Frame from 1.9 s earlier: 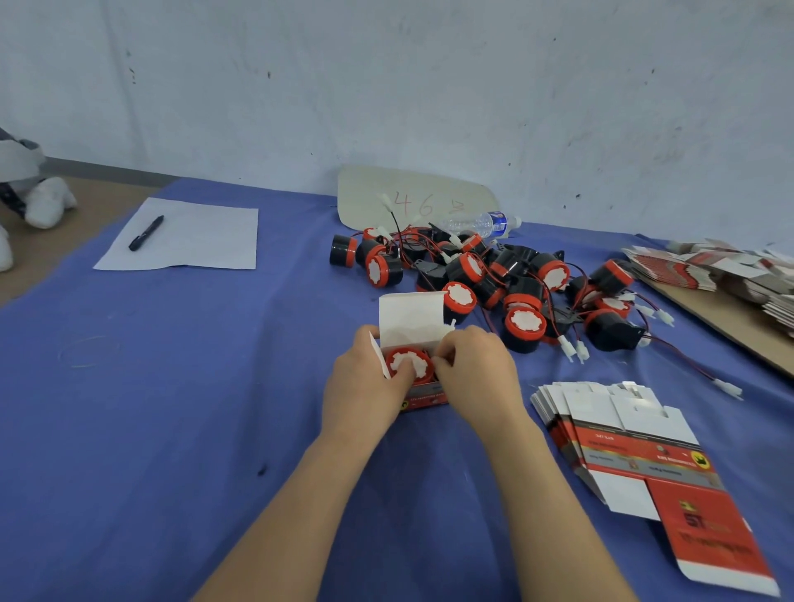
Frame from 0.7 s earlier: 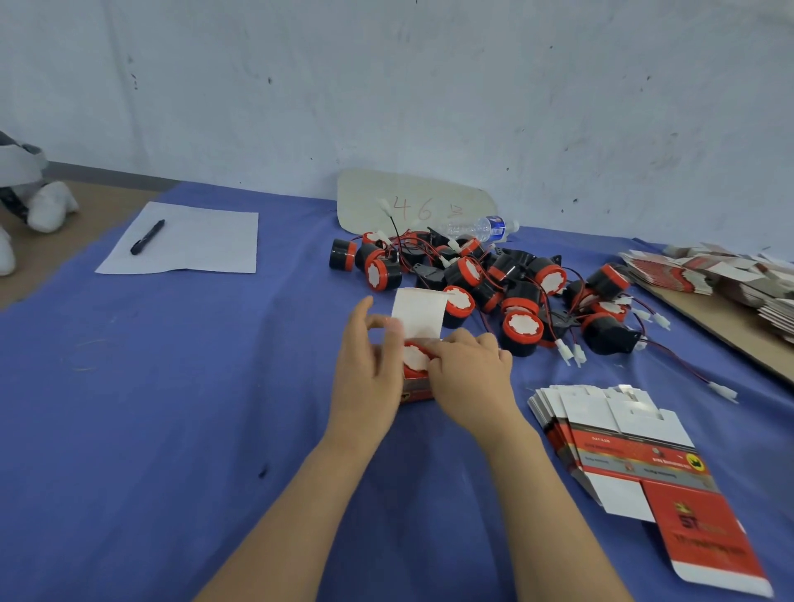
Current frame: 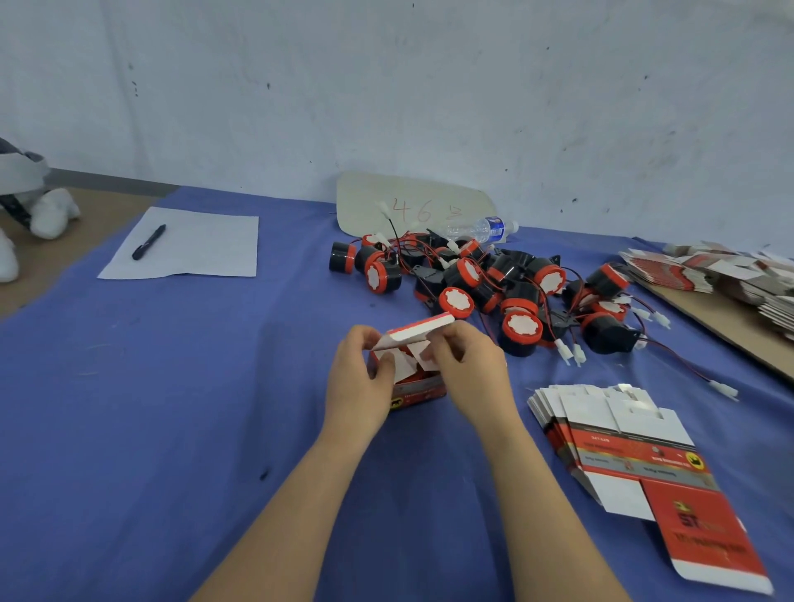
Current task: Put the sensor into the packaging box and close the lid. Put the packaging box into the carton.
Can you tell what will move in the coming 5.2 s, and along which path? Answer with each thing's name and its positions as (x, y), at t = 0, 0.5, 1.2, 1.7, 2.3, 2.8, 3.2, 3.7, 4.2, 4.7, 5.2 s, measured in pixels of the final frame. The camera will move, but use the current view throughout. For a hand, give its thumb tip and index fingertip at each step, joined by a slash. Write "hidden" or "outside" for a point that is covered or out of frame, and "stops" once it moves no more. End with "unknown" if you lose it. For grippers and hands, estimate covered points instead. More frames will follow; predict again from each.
red and white packaging box: (412, 372) (420, 367) (410, 369) (413, 365) (404, 365) outside hidden hidden hidden hidden hidden
red and white packaging box: (645, 462) (645, 462) (645, 462) (645, 462) (645, 462) (645, 462) (645, 462) (658, 467) (624, 343) (358, 308) (400, 354)
left hand: (384, 349)/(386, 341) (418, 370)/(413, 347) (393, 353)/(381, 328) (388, 360)/(399, 327) (379, 356)/(370, 335) outside unknown
right hand: (435, 335)/(425, 340) (431, 364)/(428, 336) (430, 349)/(426, 349) (438, 346)/(420, 349) (429, 355)/(416, 343) outside unknown

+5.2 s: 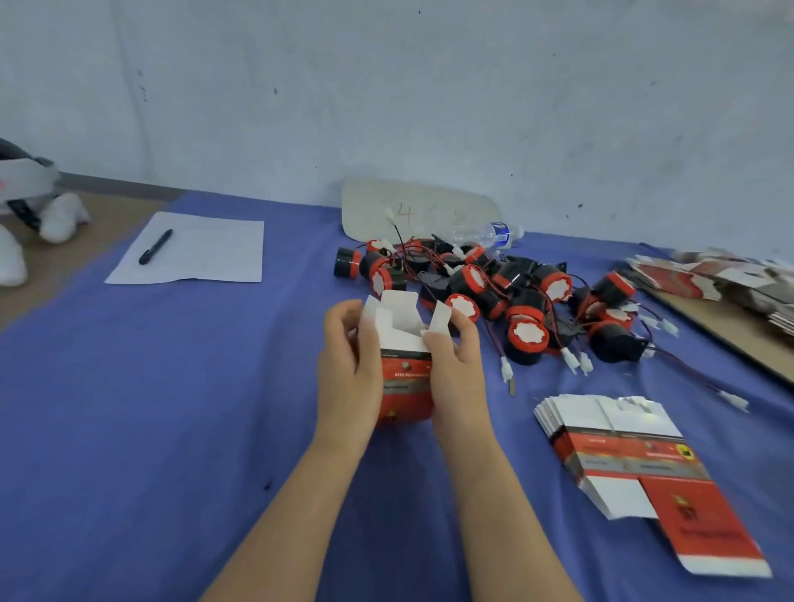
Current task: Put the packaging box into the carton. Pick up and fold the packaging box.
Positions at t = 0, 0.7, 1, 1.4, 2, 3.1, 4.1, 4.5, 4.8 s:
red and white packaging box: (404, 364) (399, 368) (401, 372) (401, 378) (389, 387) (408, 398) (406, 327) (411, 334) (399, 365)
left hand: (374, 308)/(375, 308) (376, 316)/(384, 305) (374, 328)/(387, 313) (389, 346)/(395, 317) (361, 333)/(388, 304) (358, 316)/(386, 309) (349, 303)/(383, 307) (377, 327)/(377, 314) (361, 334)/(365, 336)
right hand: (422, 333)/(430, 304) (406, 330)/(400, 328) (423, 325)/(402, 351) (420, 329)/(389, 343) (412, 346)/(389, 343) (396, 378)/(386, 354) (407, 342)/(400, 302) (440, 322)/(424, 322) (430, 333)/(414, 362)

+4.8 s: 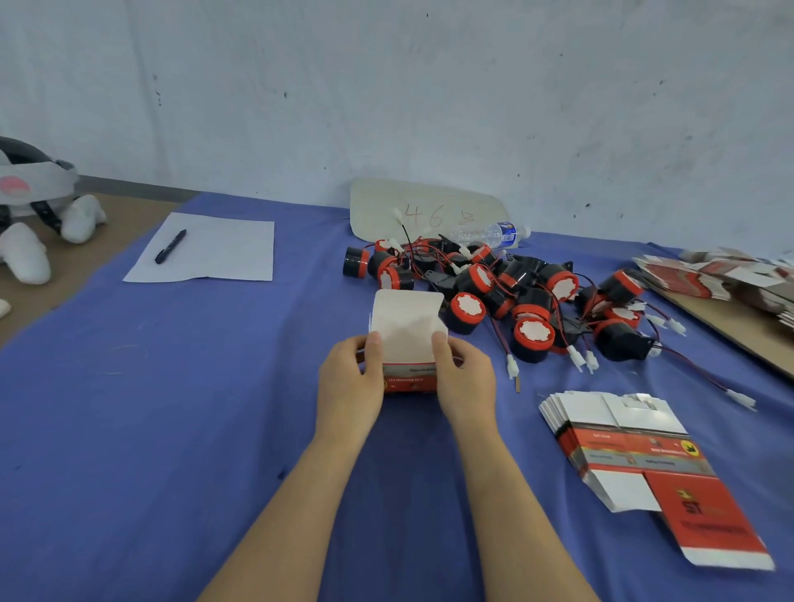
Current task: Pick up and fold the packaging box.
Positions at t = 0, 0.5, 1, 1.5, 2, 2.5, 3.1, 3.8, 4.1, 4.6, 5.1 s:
red and white packaging box: (408, 360) (404, 366) (405, 377) (395, 323) (408, 327) (403, 350) (396, 329) (407, 334) (405, 332) (408, 329) (403, 374)
left hand: (371, 330)/(375, 332) (380, 353)/(380, 338) (371, 355)/(391, 340) (379, 323)/(371, 319) (365, 321)/(386, 336) (371, 333)/(377, 325) (374, 310)/(411, 310) (382, 313)/(419, 304) (383, 317)/(415, 310) (422, 359)/(363, 290) (340, 353)/(334, 329)
right hand: (438, 329)/(423, 357) (426, 349)/(421, 382) (404, 331)/(408, 327) (450, 311)/(421, 309) (410, 335)/(426, 324) (420, 323)/(428, 333) (429, 350)/(415, 359) (446, 318)/(419, 320) (466, 313)/(439, 344) (447, 341)/(442, 315) (451, 346)/(453, 383)

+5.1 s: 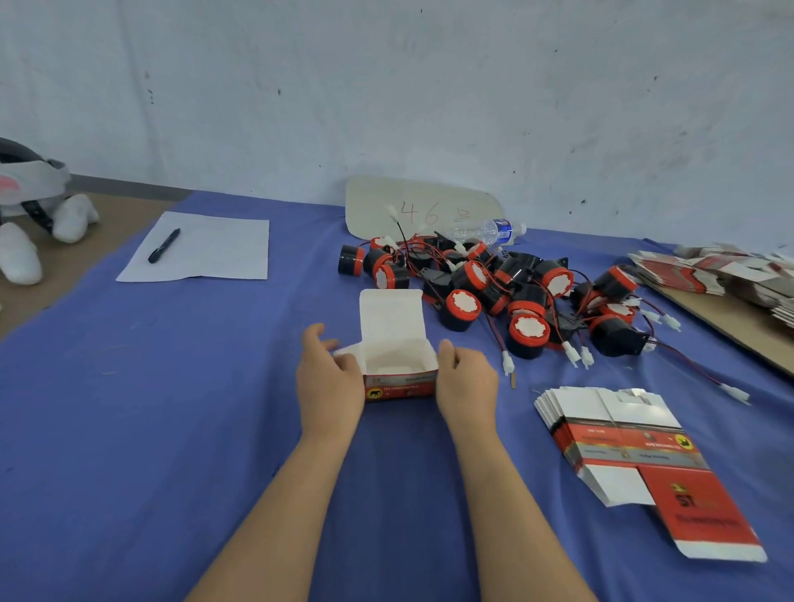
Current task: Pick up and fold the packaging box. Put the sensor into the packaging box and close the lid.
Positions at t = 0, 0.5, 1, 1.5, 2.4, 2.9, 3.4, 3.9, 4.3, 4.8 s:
red and white packaging box: (398, 371) (393, 370) (390, 366) (375, 368) (376, 370) (391, 371) stops
red and black round sensor: (460, 309) (460, 309) (455, 309) (400, 332) (391, 342) (376, 357) stops
left hand: (335, 350)/(330, 327) (333, 293)/(315, 279) (352, 316)/(348, 294) (357, 342)/(360, 338) (347, 339)/(356, 331) (385, 346)/(371, 336) (393, 350)/(371, 338) (385, 345)/(365, 337) stops
right hand: (447, 343)/(448, 380) (467, 305)/(476, 285) (432, 317)/(457, 295) (366, 320)/(427, 323) (374, 342)/(402, 333) (408, 340)/(397, 340) (409, 314)/(409, 329) (436, 363)/(417, 332) (426, 328)/(413, 337) (414, 344)/(419, 353)

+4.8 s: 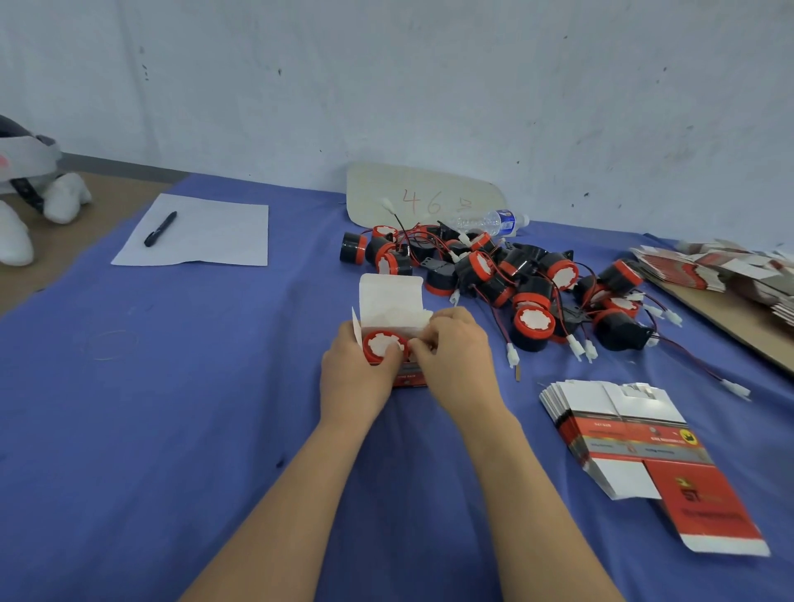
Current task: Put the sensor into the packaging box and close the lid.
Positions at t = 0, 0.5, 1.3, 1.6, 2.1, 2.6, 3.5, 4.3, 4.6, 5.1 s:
left hand: (393, 336)/(369, 325) (395, 336)/(372, 327) (397, 338)/(374, 327) (394, 336)/(370, 326) (396, 337)/(371, 328) (396, 338)/(372, 327) (376, 340)/(342, 292) (375, 340)/(365, 312) stops
right hand: (419, 335)/(423, 345) (419, 322)/(416, 315) (437, 341)/(423, 342) (443, 332)/(429, 318) (444, 327)/(427, 313) (437, 340)/(423, 348) (410, 330)/(407, 334) (409, 341)/(415, 317) (446, 323)/(437, 323) (438, 319)/(437, 312)

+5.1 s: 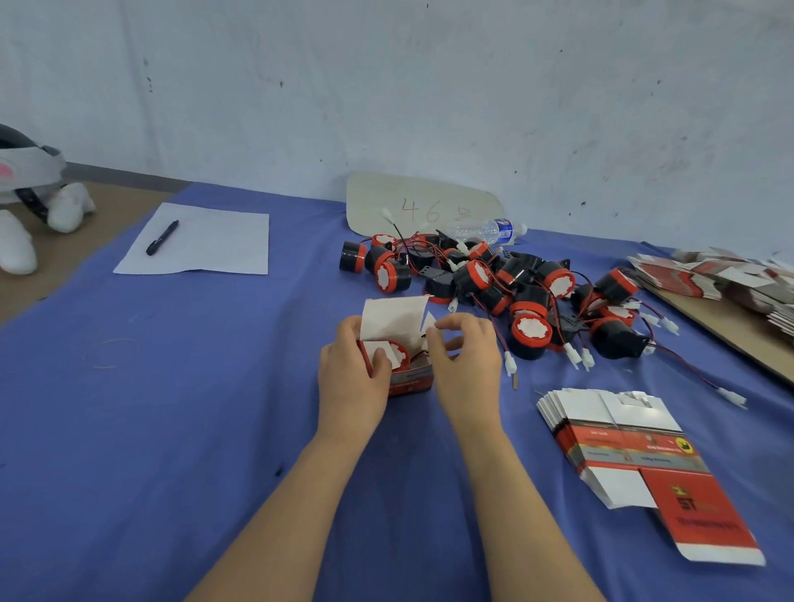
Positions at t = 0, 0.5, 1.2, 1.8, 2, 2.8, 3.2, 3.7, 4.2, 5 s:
left hand: (377, 349)/(367, 320) (377, 348)/(364, 318) (378, 348)/(368, 320) (379, 348)/(371, 323) (380, 348)/(372, 324) (378, 347)/(373, 326) (382, 346)/(380, 320) (397, 356)/(393, 331) (395, 340)/(377, 317) (401, 356)/(384, 322)
right hand: (436, 328)/(435, 321) (432, 340)/(429, 341) (426, 355)/(426, 350) (417, 348)/(425, 366) (414, 358)/(429, 378) (417, 357)/(430, 353) (421, 346)/(427, 346) (429, 352)/(420, 349) (423, 349)/(425, 350) (425, 354)/(424, 357)

